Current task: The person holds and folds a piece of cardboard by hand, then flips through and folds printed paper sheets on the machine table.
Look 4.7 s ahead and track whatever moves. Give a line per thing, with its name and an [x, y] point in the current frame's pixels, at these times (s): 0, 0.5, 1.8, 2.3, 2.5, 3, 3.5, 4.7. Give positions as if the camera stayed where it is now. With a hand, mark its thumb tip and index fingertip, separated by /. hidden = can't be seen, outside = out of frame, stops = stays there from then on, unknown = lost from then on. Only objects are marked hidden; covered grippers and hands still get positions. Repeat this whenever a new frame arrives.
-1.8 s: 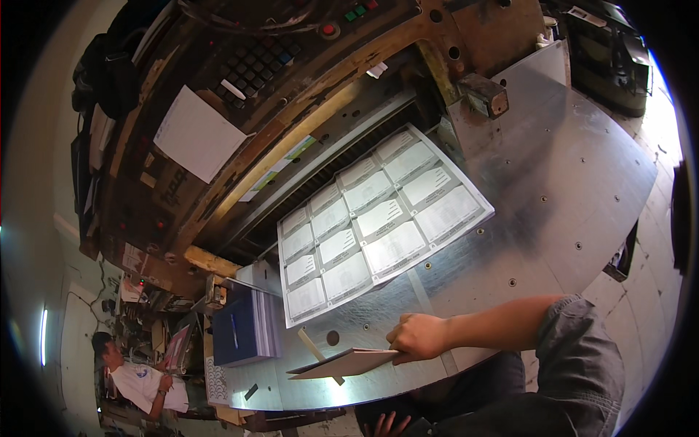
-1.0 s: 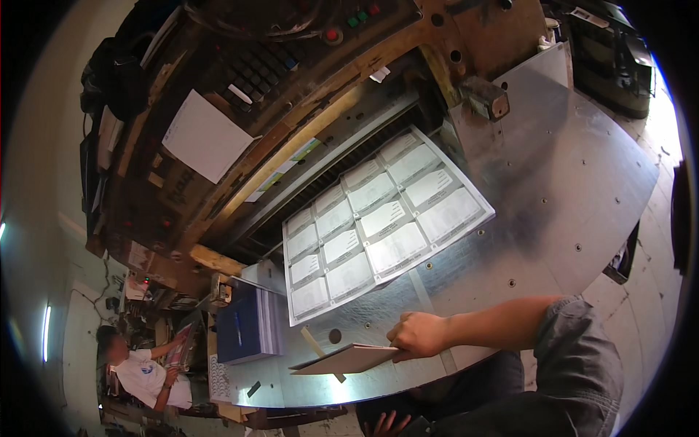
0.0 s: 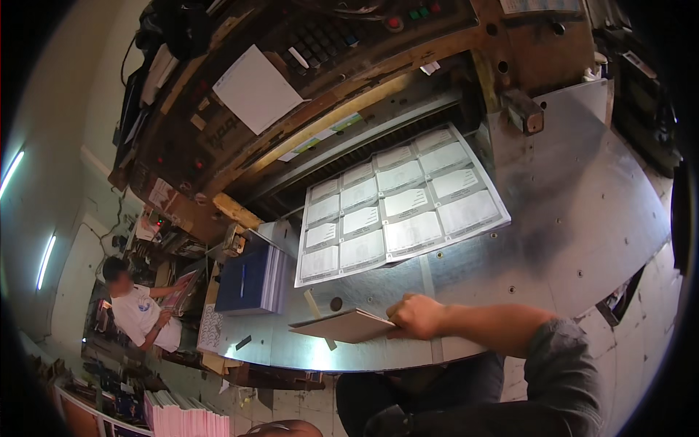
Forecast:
rectangular cardboard piece: [345, 327] [350, 327] [354, 332] [355, 332] [359, 330] [374, 320] [400, 303] [386, 319]

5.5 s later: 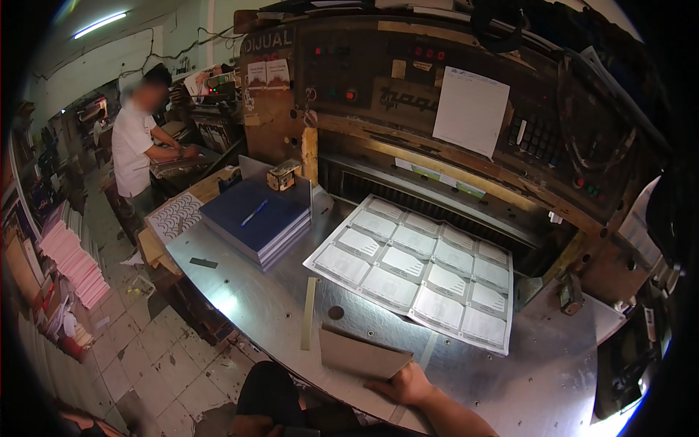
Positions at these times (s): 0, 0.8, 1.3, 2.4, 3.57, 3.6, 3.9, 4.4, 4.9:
rectangular cardboard piece: [365, 354] [365, 353] [365, 353] [365, 354] [365, 353] [365, 353] [365, 351] [524, 354] [554, 403]
right hand: [370, 382]/[370, 367] [370, 381]/[372, 367] [370, 381]/[372, 366] [370, 381]/[371, 366] [370, 381]/[372, 364] [370, 381]/[372, 364] [370, 379]/[371, 363] [487, 392]/[489, 389] [547, 409]/[536, 415]

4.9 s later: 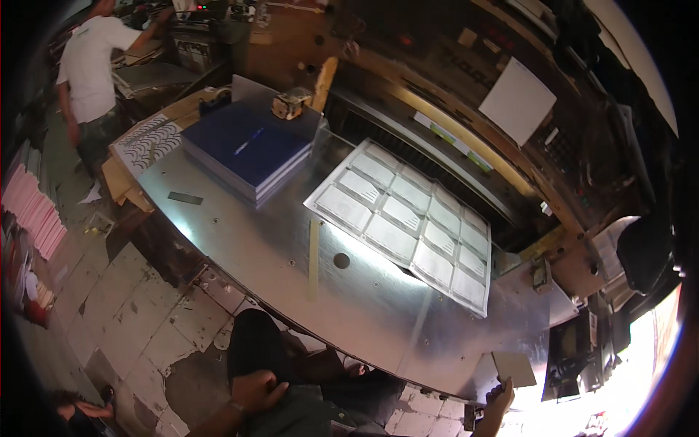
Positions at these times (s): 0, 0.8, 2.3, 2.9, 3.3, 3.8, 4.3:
rectangular cardboard piece: [514, 369] [374, 361] [539, 332] [519, 346] stops
narrow cardboard strip: [313, 260] [321, 296] [542, 338] [512, 336] [512, 336] hidden hidden
left hand: [287, 385]/[273, 382] [306, 340]/[317, 330] [317, 357]/[318, 336] [321, 356]/[322, 338] [327, 345]/[327, 325] [302, 267]/[299, 239] [309, 225]/[308, 181]
right hand: [511, 373]/[501, 377] [384, 392]/[374, 401] [538, 349]/[528, 350] [408, 334]/[424, 305] [391, 282]/[404, 248] [391, 273]/[398, 248] [397, 273]/[401, 267]

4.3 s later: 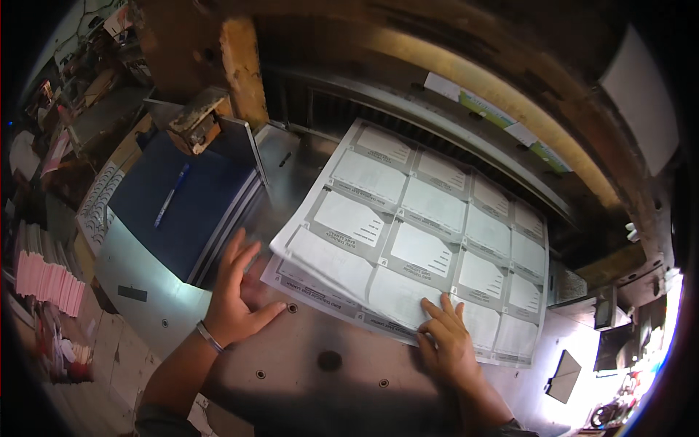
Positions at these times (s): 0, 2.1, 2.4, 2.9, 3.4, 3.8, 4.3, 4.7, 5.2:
stack of printed paper sheets: [439, 238] [424, 240] [423, 240] [423, 241] [417, 238] [419, 240] [428, 237] [435, 241] [437, 247]
left hand: [279, 301]/[257, 242] [257, 222]/[243, 184] [262, 222]/[250, 185] [266, 225]/[257, 189] [271, 227]/[263, 190] [270, 234]/[270, 202] [274, 252]/[282, 242] [268, 246]/[264, 232] [254, 245]/[249, 230]
right hand: [418, 335]/[424, 328] [439, 337]/[441, 334] [440, 336]/[442, 333] [443, 339]/[447, 333] [439, 337]/[441, 333] [418, 347]/[429, 330] [409, 351]/[421, 326] [406, 350]/[417, 320] [414, 345]/[417, 316]

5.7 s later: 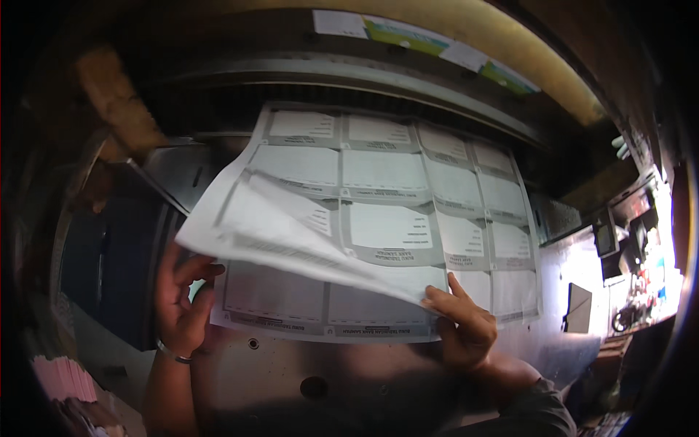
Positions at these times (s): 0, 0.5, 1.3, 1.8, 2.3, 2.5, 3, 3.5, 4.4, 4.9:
stack of printed paper sheets: [399, 219] [395, 207] [389, 213] [396, 215] [396, 216] [400, 211] [387, 216] [377, 218] stops
left hand: [206, 289]/[179, 237] [246, 327]/[240, 280] [240, 331]/[235, 285] [241, 333]/[226, 281] [239, 333]/[229, 286] [240, 331]/[230, 285] [239, 335]/[227, 282] [239, 332]/[219, 262] [242, 340]/[221, 258] [213, 309]/[233, 290]
right hand: [438, 316]/[430, 296] [466, 307]/[473, 284] [431, 319]/[428, 298] [403, 338]/[388, 312] [437, 309]/[427, 293] [461, 298]/[455, 284] [455, 300]/[449, 281] [411, 333]/[411, 280] [430, 316]/[423, 278] [440, 309]/[440, 293]

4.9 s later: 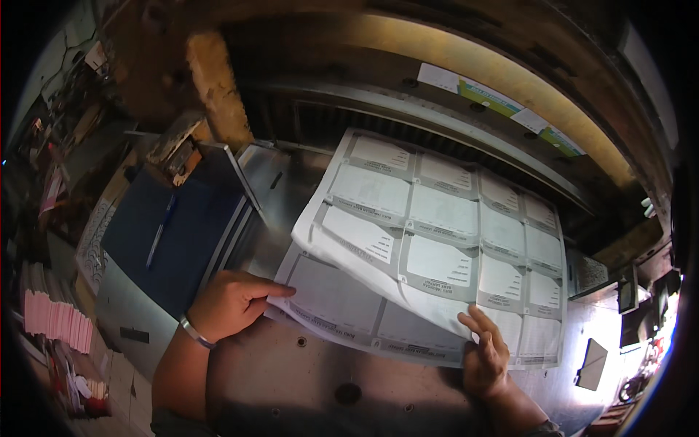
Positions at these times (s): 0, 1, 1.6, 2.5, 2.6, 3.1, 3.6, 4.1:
stack of printed paper sheets: [443, 245] [432, 254] [437, 252] stops
left hand: [266, 301]/[293, 287] [293, 328]/[300, 262] [300, 318]/[305, 291] [297, 329]/[308, 312] [297, 325]/[307, 311] [296, 313]/[301, 307] [298, 307]/[292, 300] [293, 303]/[283, 299]
right hand: [474, 342]/[482, 322] [473, 342]/[475, 338] [471, 338]/[468, 332] [470, 338]/[468, 331] [471, 337]/[468, 332] [461, 345]/[462, 333] [449, 356]/[457, 336] [437, 368]/[454, 340]

